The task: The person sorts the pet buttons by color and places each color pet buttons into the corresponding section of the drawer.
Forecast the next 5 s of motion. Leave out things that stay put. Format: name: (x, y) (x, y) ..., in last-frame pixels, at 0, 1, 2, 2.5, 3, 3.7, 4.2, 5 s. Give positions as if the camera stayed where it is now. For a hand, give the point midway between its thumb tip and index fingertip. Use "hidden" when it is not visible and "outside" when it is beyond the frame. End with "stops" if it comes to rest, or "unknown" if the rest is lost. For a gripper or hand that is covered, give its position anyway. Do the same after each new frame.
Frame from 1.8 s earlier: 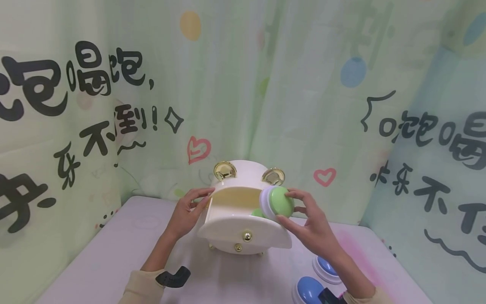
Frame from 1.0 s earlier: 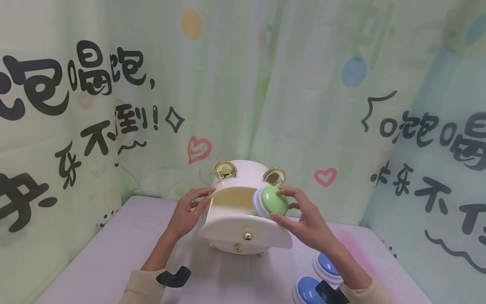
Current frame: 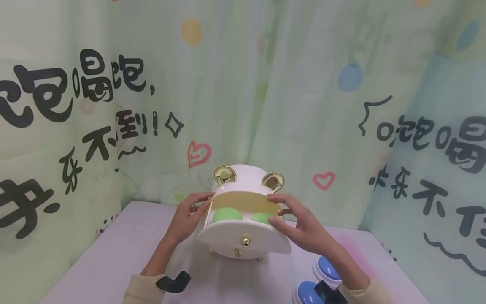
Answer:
white arched drawer with gold knob: (244, 228) (244, 228) (244, 228) (244, 228) (244, 228) (244, 223) (244, 215) (245, 209)
right hand: (275, 209) (282, 211) (257, 237) (247, 242) (246, 241) (246, 231) (247, 221) (248, 214)

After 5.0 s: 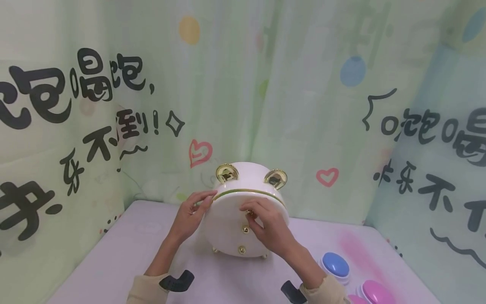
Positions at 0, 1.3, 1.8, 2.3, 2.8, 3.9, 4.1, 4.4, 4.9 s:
right hand: (251, 212) (251, 208) (246, 224) (248, 231) (249, 228) (252, 230) (252, 231) (251, 236) (251, 245)

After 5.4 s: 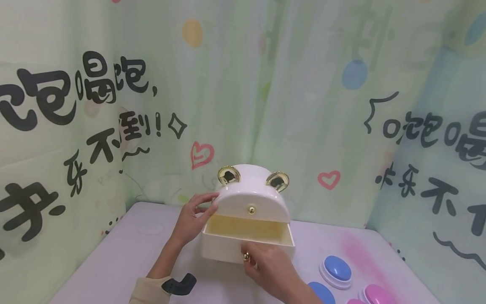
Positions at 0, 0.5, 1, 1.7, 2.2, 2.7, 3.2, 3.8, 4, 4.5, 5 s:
right hand: (253, 256) (252, 264) (252, 266) (252, 268) (275, 259) (305, 248) (316, 245) (311, 261) (310, 268) (312, 278) (315, 285)

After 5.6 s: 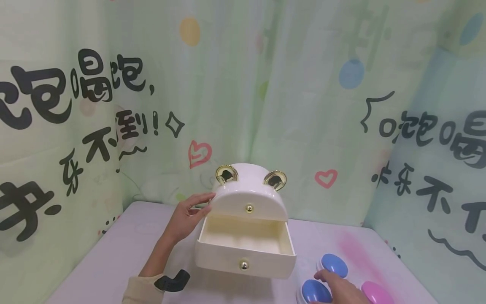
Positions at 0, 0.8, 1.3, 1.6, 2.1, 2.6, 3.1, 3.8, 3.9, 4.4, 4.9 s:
blue pet button: (315, 292) (315, 292) (315, 291) (317, 283) (322, 266) (326, 254) (325, 246) (313, 237) (311, 237) (299, 230) (287, 230)
right hand: (315, 293) (314, 295) (317, 291) (319, 277) (328, 261) (332, 249) (332, 243) (321, 238) (319, 237) (307, 232) (296, 231)

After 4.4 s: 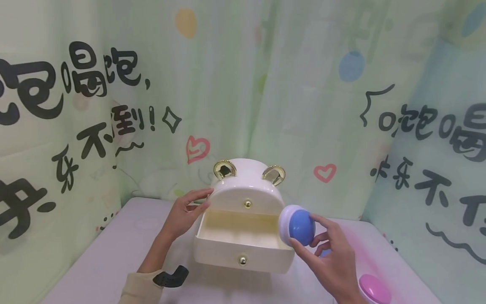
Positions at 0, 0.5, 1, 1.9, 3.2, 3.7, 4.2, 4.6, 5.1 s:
blue pet button: (298, 226) (286, 226) (278, 228) (265, 242) stops
right hand: (306, 228) (295, 227) (284, 229) (286, 227) (298, 235) (302, 238) (310, 240) (314, 240) (315, 243)

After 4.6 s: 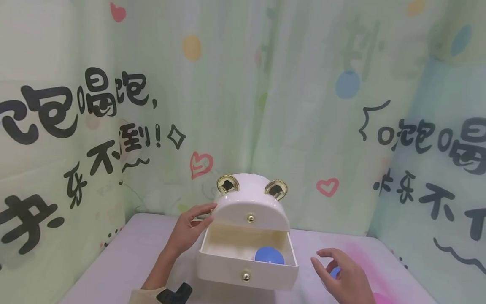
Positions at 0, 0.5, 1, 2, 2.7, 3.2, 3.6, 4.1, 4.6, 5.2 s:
right hand: (318, 254) (320, 257) (323, 261) (329, 267) (334, 269) (338, 270) (338, 272) (339, 273) (340, 273) (342, 268)

